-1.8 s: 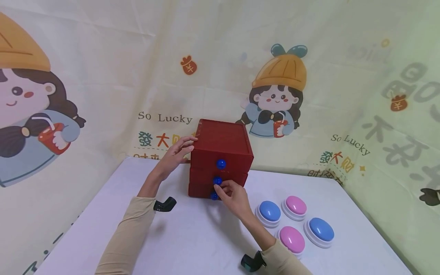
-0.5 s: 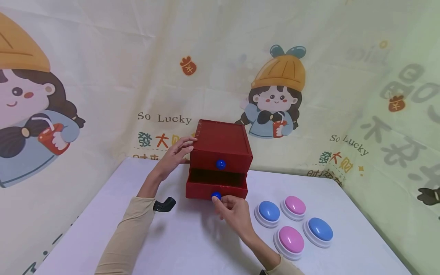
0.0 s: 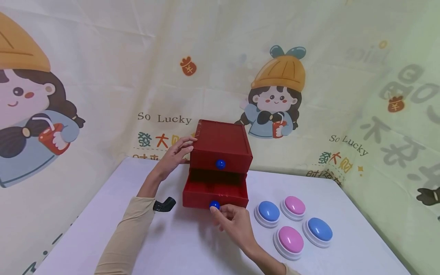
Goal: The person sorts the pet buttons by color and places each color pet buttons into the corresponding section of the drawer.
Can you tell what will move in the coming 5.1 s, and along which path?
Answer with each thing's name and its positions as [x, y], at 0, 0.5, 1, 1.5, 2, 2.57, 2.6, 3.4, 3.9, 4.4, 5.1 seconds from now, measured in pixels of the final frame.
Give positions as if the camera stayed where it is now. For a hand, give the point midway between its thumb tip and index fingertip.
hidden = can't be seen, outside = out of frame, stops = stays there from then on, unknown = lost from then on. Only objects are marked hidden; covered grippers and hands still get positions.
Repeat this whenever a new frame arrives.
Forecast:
blue pet button: [268, 213] [268, 213] [268, 213] [268, 213] [268, 213] [268, 213] [268, 213] [265, 213] [265, 212] [267, 207] [272, 191]
right hand: [212, 215] [211, 222] [223, 219] [247, 202] [255, 193] [258, 202] [258, 203] [263, 215] [264, 214] [267, 206] [272, 191]

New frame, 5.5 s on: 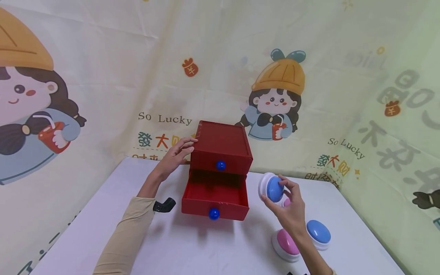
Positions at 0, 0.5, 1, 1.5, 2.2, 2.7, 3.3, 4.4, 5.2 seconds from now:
blue pet button: [272, 189] [266, 189] [256, 189] [235, 192] [214, 185] [205, 183] [201, 191] stops
right hand: [272, 191] [266, 193] [256, 196] [235, 199] [212, 192] [202, 189] [201, 188] [216, 188] [256, 174]

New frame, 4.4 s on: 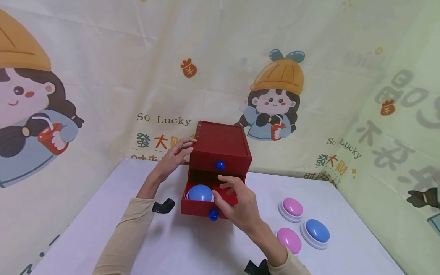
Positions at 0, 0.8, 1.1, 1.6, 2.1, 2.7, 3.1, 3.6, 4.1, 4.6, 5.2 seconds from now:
right hand: [216, 189] [256, 174] [272, 170] [305, 165] [332, 168] [321, 187] [313, 202] [315, 217] [315, 229] [311, 232] [314, 228]

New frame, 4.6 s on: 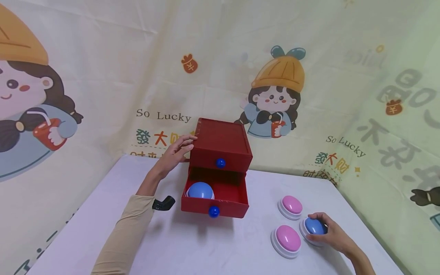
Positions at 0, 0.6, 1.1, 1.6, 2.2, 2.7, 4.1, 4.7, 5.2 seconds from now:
blue pet button: [314, 229] [316, 227] [314, 221] [306, 213] [295, 208] [286, 206] [259, 192] [245, 187] [235, 186]
right hand: [311, 230] [314, 226] [313, 219] [306, 214] [292, 211] [283, 208] [259, 192] [242, 188] [231, 188]

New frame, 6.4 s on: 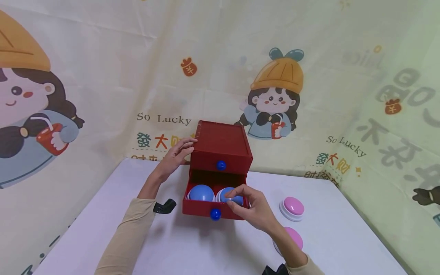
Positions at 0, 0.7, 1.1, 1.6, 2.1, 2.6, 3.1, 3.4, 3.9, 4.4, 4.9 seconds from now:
red drawer with blue knob: [216, 203] [216, 203] [216, 203] [215, 201] [215, 201] [215, 196] [216, 192] [216, 190] [216, 186] [216, 182] [216, 179]
right hand: [229, 204] [226, 217] [221, 223] [216, 222] [216, 220] [216, 214] [220, 201] [218, 202] [217, 196] [217, 191] [217, 185]

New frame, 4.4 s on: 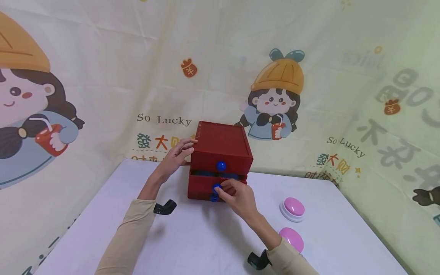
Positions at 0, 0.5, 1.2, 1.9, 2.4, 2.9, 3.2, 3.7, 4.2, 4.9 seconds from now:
red drawer with blue knob: [211, 196] [211, 196] [211, 196] [211, 196] [213, 193] [212, 193] [213, 194] [213, 200] [213, 207] [213, 214]
right hand: [218, 192] [218, 186] [219, 189] [216, 201] [214, 205] [212, 203] [211, 206] [211, 215] [211, 226] [209, 240]

